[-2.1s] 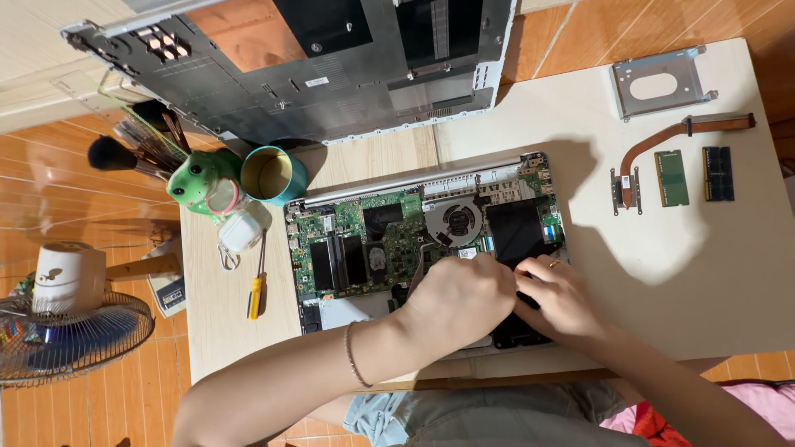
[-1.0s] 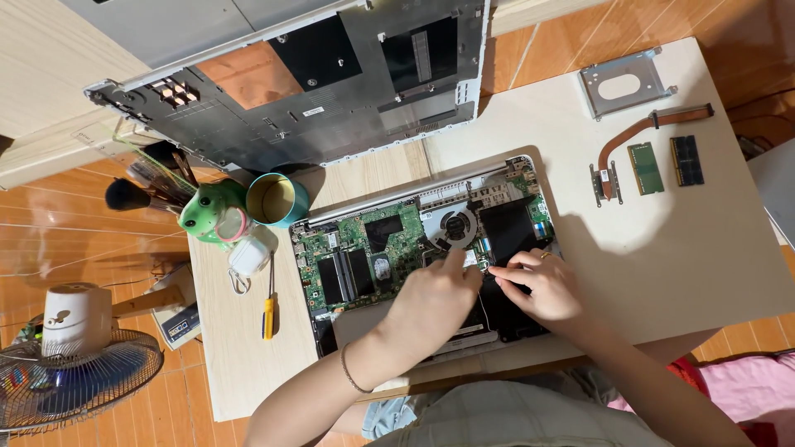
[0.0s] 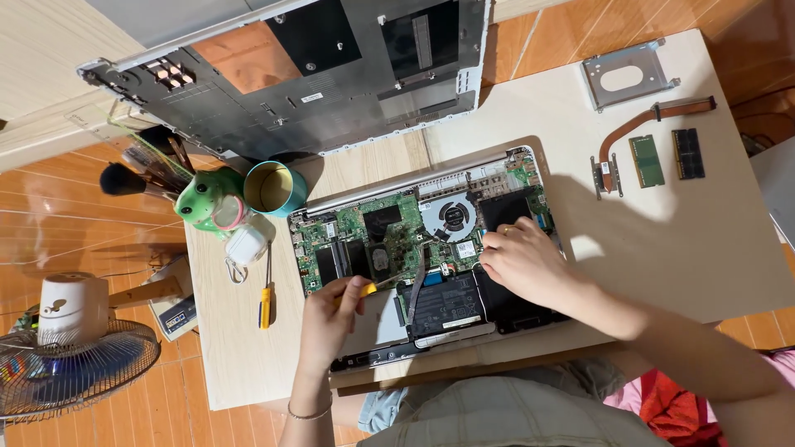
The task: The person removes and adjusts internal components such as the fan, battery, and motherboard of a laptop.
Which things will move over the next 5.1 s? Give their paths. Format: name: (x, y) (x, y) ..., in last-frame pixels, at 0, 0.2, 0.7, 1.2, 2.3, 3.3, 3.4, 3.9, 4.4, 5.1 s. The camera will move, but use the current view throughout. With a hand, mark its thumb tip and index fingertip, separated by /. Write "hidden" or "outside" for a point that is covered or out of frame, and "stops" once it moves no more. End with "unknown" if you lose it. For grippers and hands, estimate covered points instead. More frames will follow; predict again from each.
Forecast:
red and yellow screwdriver: (369, 288) (349, 293) (337, 298) (338, 297) (357, 298) (385, 255) stops
yellow and black screwdriver: (267, 292) (267, 292) (267, 292) (267, 292) (267, 292) (265, 293) (269, 305) (447, 295) (449, 297) (465, 294)
left hand: (359, 281)/(369, 285) (338, 288)/(351, 289) (327, 294)/(340, 292) (328, 293)/(339, 291) (348, 297)/(358, 294) (268, 296)/(259, 287) (279, 299)/(276, 286) (440, 313)/(441, 299) (436, 319)/(448, 298) (454, 328)/(459, 308)
right hand: (489, 265)/(497, 264) (495, 263)/(494, 262) (495, 268)/(492, 263) (494, 270)/(497, 269) (479, 269)/(489, 266) (519, 251)/(521, 244) (517, 253)/(519, 248) (501, 278)/(493, 268) (500, 278)/(490, 266) (497, 281)/(485, 265)

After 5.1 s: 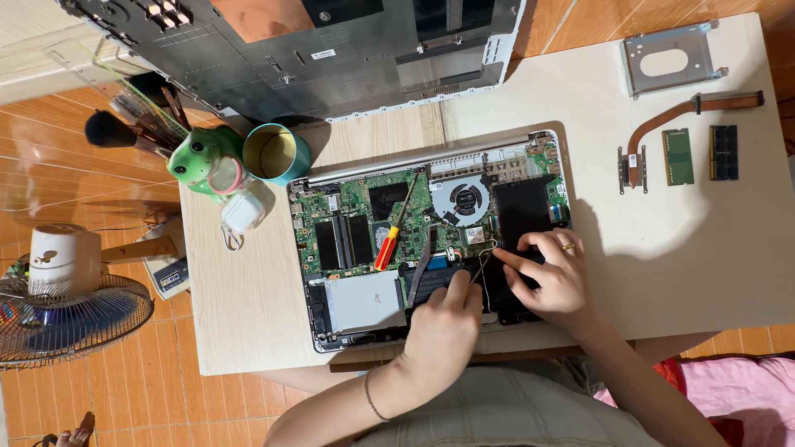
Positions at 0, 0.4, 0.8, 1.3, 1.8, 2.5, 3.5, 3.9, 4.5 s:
yellow and black screwdriver: (473, 279) (468, 282) (467, 280) (464, 280) (463, 277) (488, 259) (474, 278) stops
left hand: (459, 313)/(466, 293) (459, 308)/(465, 278) (456, 303)/(461, 279) (454, 299)/(459, 277) (447, 298)/(457, 275) (479, 302)/(478, 290) (466, 310)/(468, 276) (468, 312)/(468, 276) (460, 303)/(467, 271)

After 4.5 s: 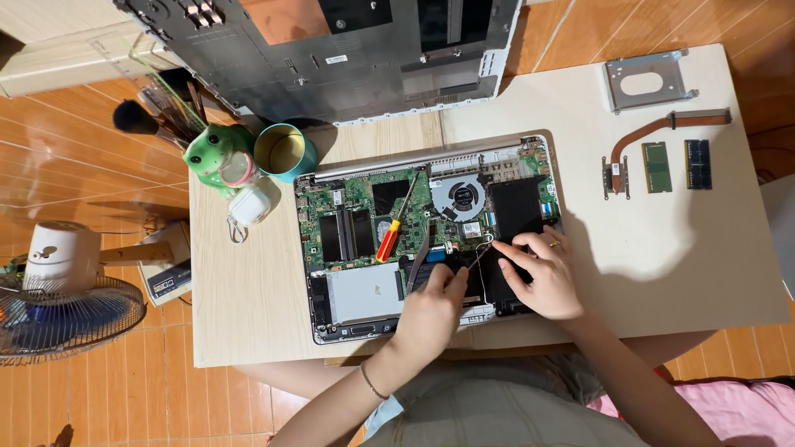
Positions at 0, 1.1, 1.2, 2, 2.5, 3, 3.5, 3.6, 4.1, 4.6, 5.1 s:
yellow and black screwdriver: (470, 267) (469, 260) (470, 260) (470, 254) (468, 254) (472, 256) (479, 261) (477, 266) (476, 259) (463, 251) (466, 250)
left hand: (455, 299)/(462, 268) (449, 284)/(461, 258) (449, 284)/(462, 259) (445, 277)/(460, 253) (450, 265)/(458, 255) (447, 277)/(454, 267) (457, 305)/(471, 268) (458, 310)/(470, 270) (453, 299)/(465, 261) (440, 266)/(453, 250) (442, 264)/(456, 248)
right hand: (502, 262)/(494, 245) (503, 265)/(494, 246) (503, 264)/(493, 246) (503, 266)/(493, 247) (501, 266)/(493, 248) (499, 264)/(491, 245) (499, 266)/(492, 245) (500, 266)/(493, 246) (498, 265)/(490, 245) (497, 250)/(493, 243) (492, 247)/(492, 243)

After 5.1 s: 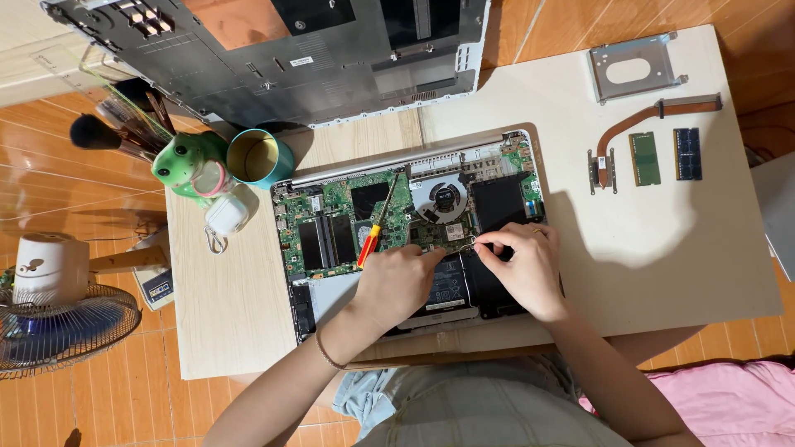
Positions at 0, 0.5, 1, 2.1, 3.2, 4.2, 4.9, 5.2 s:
left hand: (427, 267)/(441, 249) (426, 266)/(437, 257) (424, 270)/(440, 255) (426, 255)/(443, 252) (428, 271)/(439, 268) (434, 295)/(449, 262) (438, 281)/(449, 260) (441, 276)/(451, 259)

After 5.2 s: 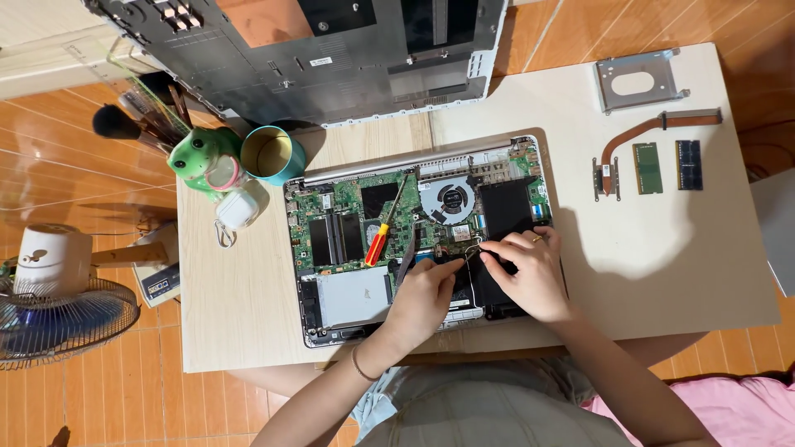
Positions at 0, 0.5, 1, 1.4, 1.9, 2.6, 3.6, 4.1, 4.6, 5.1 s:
red and yellow screwdriver: (384, 228) (384, 228) (384, 228) (384, 228) (384, 228) (414, 266) (417, 265) (356, 253) (207, 246) (216, 241)
yellow and black screwdriver: (466, 258) (413, 275) (417, 299) (360, 286) (274, 268) stops
left hand: (451, 277)/(460, 261) (400, 298)/(407, 274) (413, 316)/(422, 288) (367, 275)/(365, 251) (282, 266)/(273, 256) (414, 272)/(410, 257) (419, 272)/(417, 257) (356, 259)/(351, 250) (211, 243)/(203, 237) (214, 245)/(212, 238)
right hand: (483, 257)/(483, 248) (486, 253)/(491, 252) (497, 243)/(495, 239) (491, 239)/(489, 234) (493, 235)/(489, 228) (495, 205)/(493, 199) (496, 207)/(494, 201) (495, 207)/(493, 200) (498, 208)/(493, 200) (505, 205)/(501, 198)

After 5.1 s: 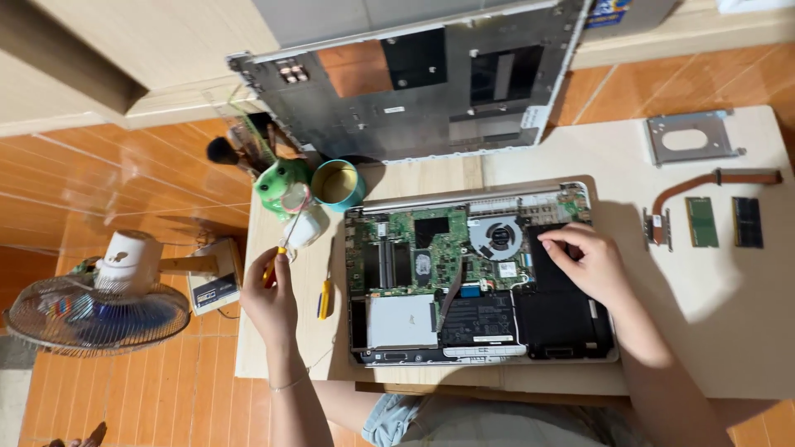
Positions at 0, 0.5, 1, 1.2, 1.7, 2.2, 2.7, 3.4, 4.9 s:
red and yellow screwdriver: (281, 252) (444, 257) (518, 273) (529, 252) (540, 276) (543, 325) (487, 324) (498, 338) hidden
left hand: (282, 256)/(279, 249) (439, 263)/(440, 248) (513, 273)/(515, 265) (532, 262)/(528, 249) (539, 284)/(539, 273) (532, 330)/(539, 321) (495, 339)/(496, 334) (486, 353)/(494, 342) (523, 367)/(520, 358)
right hand: (548, 243)/(544, 236) (606, 230)/(603, 217) (570, 224)/(587, 226) (570, 243)/(590, 256) (573, 258)/(586, 260) (577, 282)/(599, 295) (569, 319)/(601, 310) (561, 321)/(603, 291) (569, 316)/(606, 284)

